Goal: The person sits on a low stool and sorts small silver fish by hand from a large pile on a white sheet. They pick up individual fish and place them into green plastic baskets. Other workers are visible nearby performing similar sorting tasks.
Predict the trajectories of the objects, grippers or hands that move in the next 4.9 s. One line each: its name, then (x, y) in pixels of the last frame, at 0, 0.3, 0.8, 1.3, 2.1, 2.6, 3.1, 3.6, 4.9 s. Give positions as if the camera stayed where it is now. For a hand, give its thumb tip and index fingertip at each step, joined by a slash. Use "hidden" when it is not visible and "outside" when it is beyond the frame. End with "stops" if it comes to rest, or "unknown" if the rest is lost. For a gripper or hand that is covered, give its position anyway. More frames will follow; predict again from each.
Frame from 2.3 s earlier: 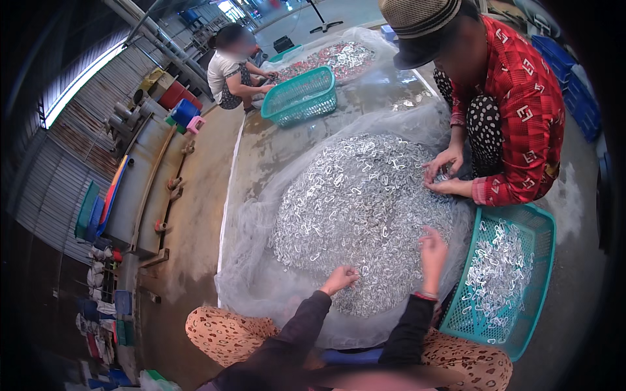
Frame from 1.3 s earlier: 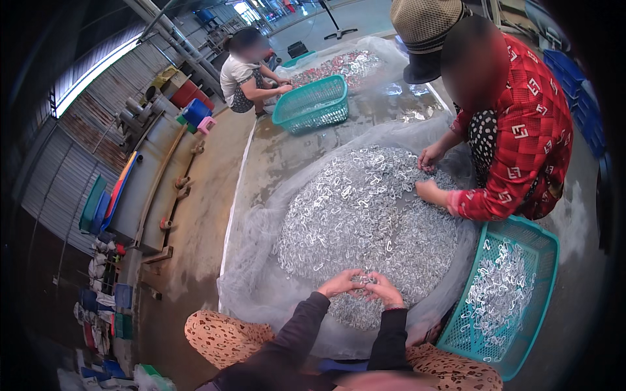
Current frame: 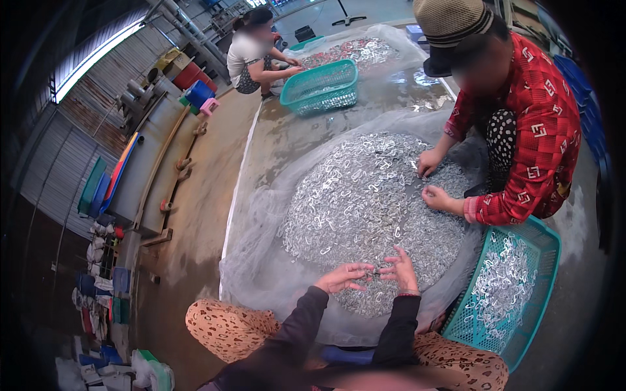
handful of small silver fish: (377, 272) (415, 258) (392, 267) (393, 257) (417, 260) (411, 260) (413, 263) (421, 262) (411, 265)
left hand: (363, 273)/(370, 270) (355, 269)/(359, 263) (352, 266)/(355, 254) (349, 265)/(353, 262) (404, 255)/(398, 254) (383, 273)/(376, 271) (387, 250)/(382, 249) (386, 250)/(389, 236) (341, 255)/(349, 247)
right hand: (393, 261)/(395, 248) (409, 257)/(411, 250) (383, 284)/(391, 267) (387, 257)/(395, 242) (422, 252)/(420, 249) (418, 249)/(417, 242) (419, 251)/(414, 242) (432, 249)/(426, 242) (404, 263)/(406, 264)

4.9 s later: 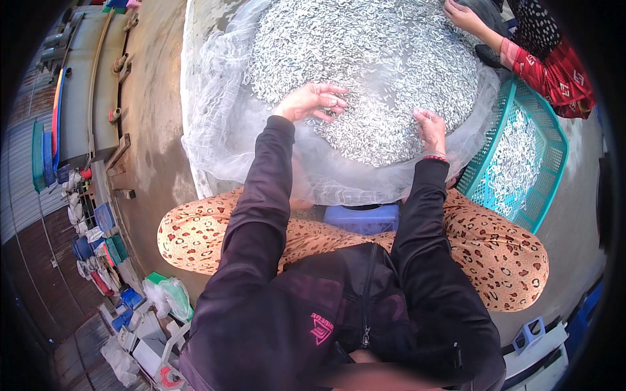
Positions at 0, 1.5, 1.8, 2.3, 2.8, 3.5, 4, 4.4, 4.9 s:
handful of small silver fish: (421, 117) (420, 107) (367, 115) (409, 110) (413, 108) (427, 107) (415, 110) (379, 105) (394, 97)
left hand: (335, 101)/(344, 91) (347, 107)/(349, 102) (340, 110)/(341, 106) (353, 134)/(342, 138) (331, 97)/(326, 108) (345, 89)/(338, 89) (341, 107)/(333, 103) (366, 92)/(359, 88) (362, 94)/(357, 91)
right hand: (412, 114)/(414, 116) (421, 86)/(410, 79) (364, 116)/(368, 110) (413, 89)/(404, 88) (418, 94)/(414, 83) (439, 92)/(429, 85) (420, 92)/(414, 83) (380, 88)/(372, 89) (379, 88)/(378, 87)

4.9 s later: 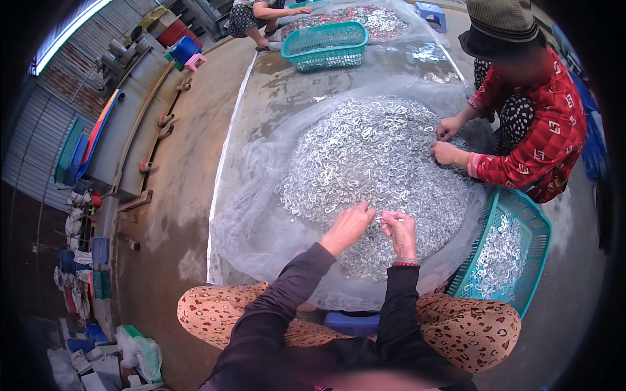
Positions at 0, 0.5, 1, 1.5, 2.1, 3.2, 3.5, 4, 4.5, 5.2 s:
handful of small silver fish: (395, 222) (391, 220) (390, 232) (427, 229) (501, 240) hidden hidden hidden hidden hidden
small bunch of silver fish: hidden hidden hidden hidden hidden (372, 217) (398, 227) (418, 225) (371, 220) (372, 228)
left hand: (371, 219)/(367, 216) (380, 215)/(377, 212) (393, 221)/(397, 214) (340, 230)/(334, 216) (344, 215)/(339, 214) (347, 222)/(342, 223) (381, 221)/(380, 218) (359, 211)/(351, 210) (335, 206)/(333, 208) (331, 212)/(326, 219)
right hand: (385, 214)/(384, 213) (388, 213)/(387, 212) (400, 208)/(385, 207) (444, 212)/(433, 206) (475, 224)/(480, 215) (373, 214)/(369, 216) (408, 212)/(392, 218) (422, 215)/(418, 208) (363, 223)/(369, 221) (367, 224)/(367, 227)

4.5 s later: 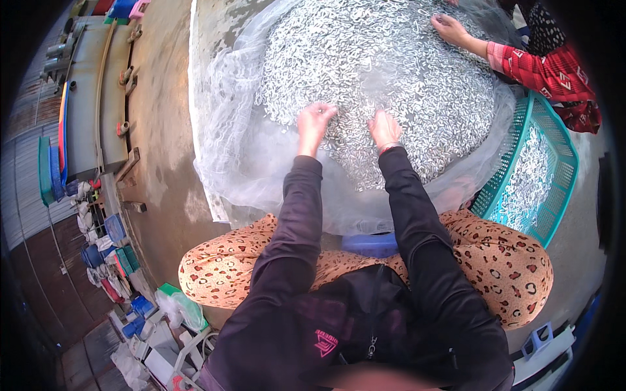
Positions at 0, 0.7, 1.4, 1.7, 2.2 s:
small bunch of silver fish: (379, 117) (381, 127) (406, 128) (420, 134) (398, 121)
left hand: (332, 107)/(330, 109) (329, 113)/(324, 121) (363, 113)/(357, 120) (364, 110)/(364, 121) (368, 101)/(365, 111)
right hand: (369, 122)/(376, 118) (375, 123)/(374, 126) (411, 110)/(399, 107) (435, 117)/(425, 112) (412, 103)/(383, 107)

